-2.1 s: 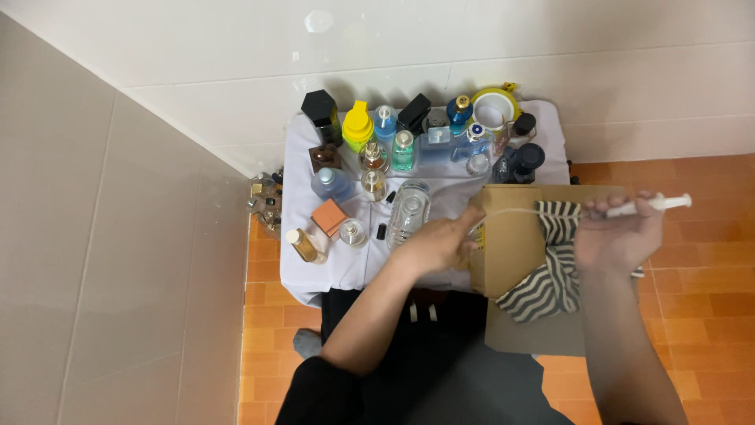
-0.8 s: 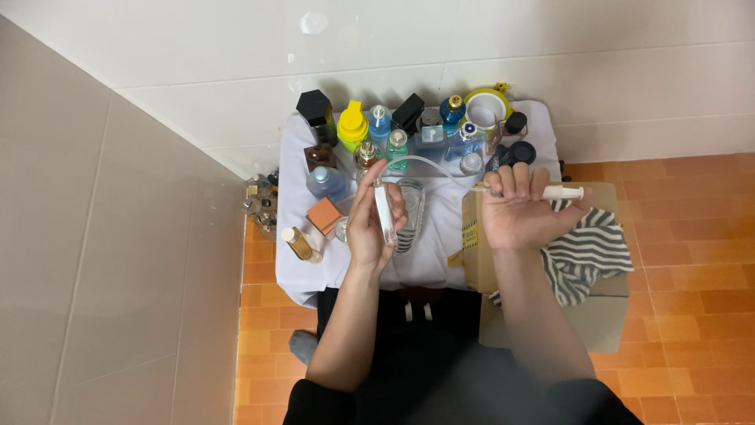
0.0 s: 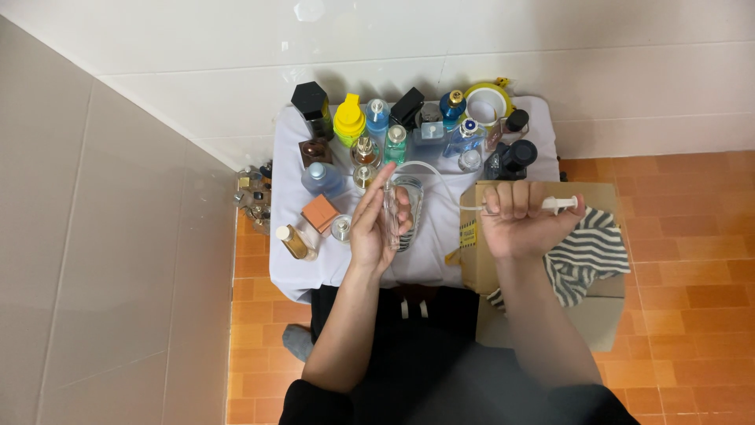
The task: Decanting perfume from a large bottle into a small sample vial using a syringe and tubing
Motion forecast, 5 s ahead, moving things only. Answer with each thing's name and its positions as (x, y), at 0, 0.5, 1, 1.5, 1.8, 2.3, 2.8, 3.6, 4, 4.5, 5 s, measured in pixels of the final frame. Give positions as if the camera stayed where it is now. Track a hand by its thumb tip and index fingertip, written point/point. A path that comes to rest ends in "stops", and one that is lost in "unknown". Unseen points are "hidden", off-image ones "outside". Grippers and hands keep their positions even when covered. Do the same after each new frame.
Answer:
white syringe with clear tubing: (531, 205) (537, 203) (565, 194) (582, 176) (601, 161) (608, 153) (619, 154) (633, 160) (605, 166) (551, 170) (492, 170)
small clear glass sample vial: (390, 215) (393, 212) (394, 200) (397, 201) (396, 203) (392, 202) (388, 203) (375, 200) (389, 191) (405, 187) (376, 197)
left hand: (380, 193)/(391, 165) (382, 187)/(393, 159) (387, 174)/(403, 145) (395, 174)/(412, 148) (394, 174)/(412, 152) (390, 173)/(407, 153) (384, 174)/(403, 153) (369, 172)/(384, 152) (382, 167)/(399, 143) (400, 167)/(417, 143) (365, 179)/(377, 155)
right hand: (580, 199)/(539, 217) (585, 192)/(550, 213) (612, 179)/(576, 204) (637, 169)/(589, 179) (658, 156)/(608, 156) (661, 144)/(613, 144) (668, 147)/(624, 146) (683, 158)/(640, 153) (657, 165)/(611, 163) (603, 176)/(566, 168) (486, 186)/(494, 171)

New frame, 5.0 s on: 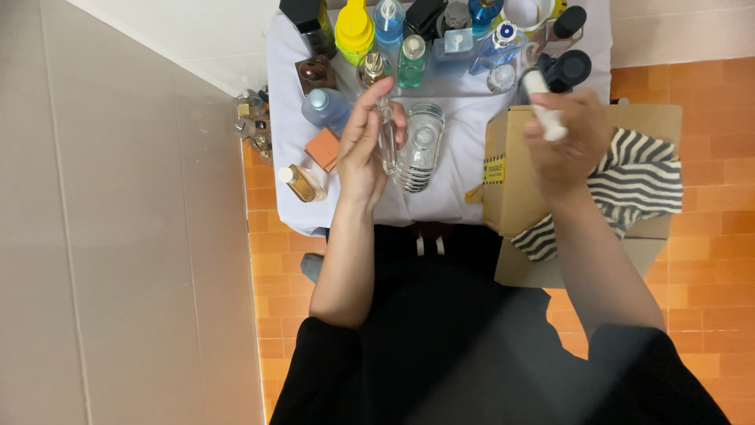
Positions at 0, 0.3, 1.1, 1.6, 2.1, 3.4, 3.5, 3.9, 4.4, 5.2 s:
white syringe with clear tubing: (544, 104) (476, 113) (413, 103) (413, 103) (413, 103) hidden hidden hidden hidden hidden
small clear glass sample vial: (387, 137) (385, 144) (417, 152) (471, 181) (461, 183) (464, 171) (463, 170) (453, 170) (463, 171) (451, 183)
black and white striped cloth: (619, 187) (619, 187) (619, 187) (619, 187) (619, 187) (519, 192) (510, 195) (491, 205) (515, 202) (500, 207)
left hand: (373, 115)/(388, 82) (368, 124)/(382, 91) (416, 148)/(431, 123) (470, 188)/(494, 157) (469, 184)/(479, 166) (460, 175)/(475, 158) (459, 176)/(475, 160) (452, 172)/(469, 156) (450, 164)/(478, 163) (468, 191)/(471, 181)
right hand: (527, 121)/(539, 99) (456, 111)/(461, 94) (444, 96)/(433, 72) (456, 187)/(454, 171) (463, 200)/(468, 177) (514, 165)/(504, 165) (483, 165)/(478, 164) (457, 171)/(483, 160) (469, 176)/(476, 172) (464, 178)/(492, 177)

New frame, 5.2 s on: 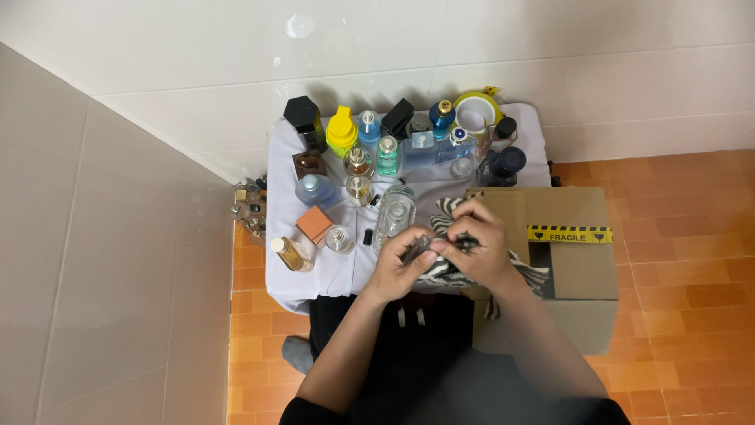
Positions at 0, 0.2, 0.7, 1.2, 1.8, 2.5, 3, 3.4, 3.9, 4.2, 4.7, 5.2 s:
black and white striped cloth: (453, 254) (448, 253) (452, 266) (452, 260) (445, 255) (443, 256) (437, 254) (439, 253) (442, 253) (442, 253) (439, 253) (452, 257)
left hand: (435, 252)/(438, 244) (427, 248)/(429, 244) (427, 246)/(443, 254) (425, 249)/(438, 240) (429, 258)/(426, 253) (426, 254)/(421, 251) (422, 250)/(419, 249) stops
right hand: (431, 240)/(454, 241) (436, 247)/(443, 237) (441, 251)/(447, 237) (447, 237)/(468, 226) (439, 250)/(439, 247) (436, 254)/(435, 243) (429, 254)/(432, 243) (430, 246)/(434, 238) (433, 252)/(433, 237) (433, 254)/(433, 238) (432, 250)/(435, 244) (459, 240)/(460, 238)

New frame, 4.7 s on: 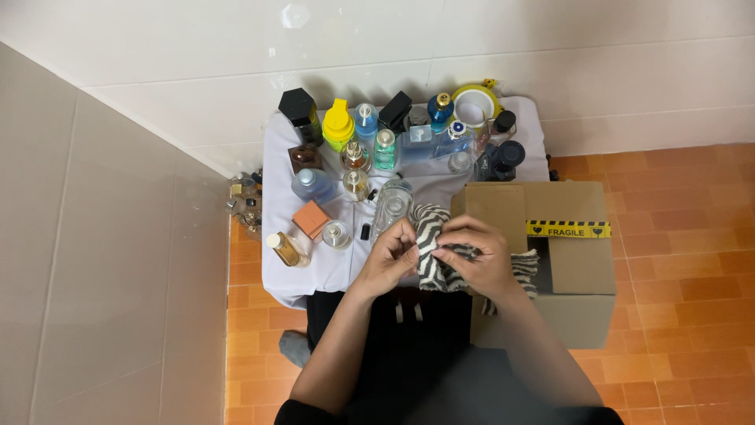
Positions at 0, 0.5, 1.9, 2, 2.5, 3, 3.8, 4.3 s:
small clear glass sample vial: hidden (423, 248) (403, 233) (401, 233) (404, 235) (411, 236) (437, 236) (430, 233)
black and white striped cloth: (439, 250) (451, 253) (525, 211) stops
cardboard box with fragile tape: (537, 256) (537, 256) (537, 256) (535, 250) (534, 235) stops
left hand: (421, 245)/(417, 246) (418, 244)/(413, 247) (398, 232)/(392, 235) (396, 232)/(390, 236) (399, 235)/(392, 238) (403, 234)/(420, 224) (411, 237)/(414, 218) (391, 244)/(394, 232)
right hand: (431, 247)/(434, 240) (459, 236)/(459, 234) (522, 335)/(516, 299) (522, 342)/(512, 302) (537, 271)/(537, 244) (491, 245)/(470, 234) (426, 240)/(425, 228) (419, 239)/(416, 225)

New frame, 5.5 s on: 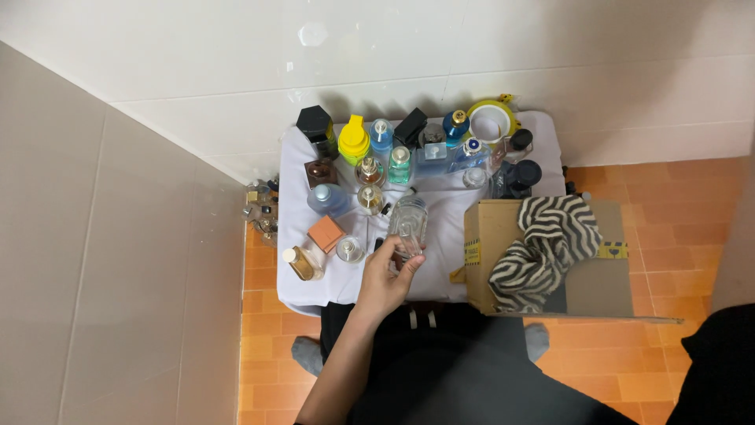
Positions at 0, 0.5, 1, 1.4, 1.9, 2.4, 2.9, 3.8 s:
small clear glass sample vial: (408, 247) (410, 242) (407, 249) (421, 253) (437, 264) (442, 246) (467, 239) (455, 236)
left hand: (423, 256)/(415, 252) (425, 251)/(416, 248) (422, 258)/(414, 255) (431, 271)/(427, 259) (444, 276)/(441, 257) (421, 263)/(423, 244) (370, 261)/(370, 256) (366, 273)/(366, 264)

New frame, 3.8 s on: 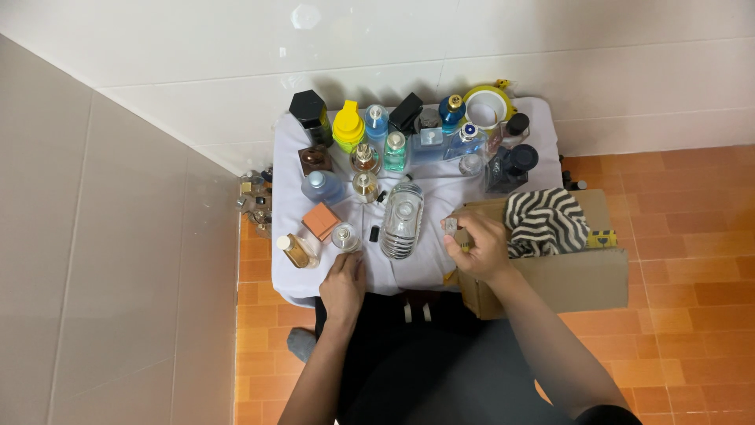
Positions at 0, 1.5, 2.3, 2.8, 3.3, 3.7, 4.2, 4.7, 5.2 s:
small clear glass sample vial: (451, 226) (449, 228) (436, 232) (452, 221) (452, 224) (450, 220) (461, 217) (452, 228) (460, 220)
black spray nozzle with dip tube: (382, 196) (382, 196) (382, 196) (382, 196) (382, 196) (382, 196) (392, 191) (405, 184) (463, 202)
left hand: (361, 265)/(361, 256) (375, 262)/(373, 254) (359, 265)/(355, 261) (364, 270)/(362, 262) (379, 259)/(378, 229) (377, 258)/(374, 228) (376, 258)/(372, 224) (373, 234)/(372, 205) (418, 235)/(424, 220)

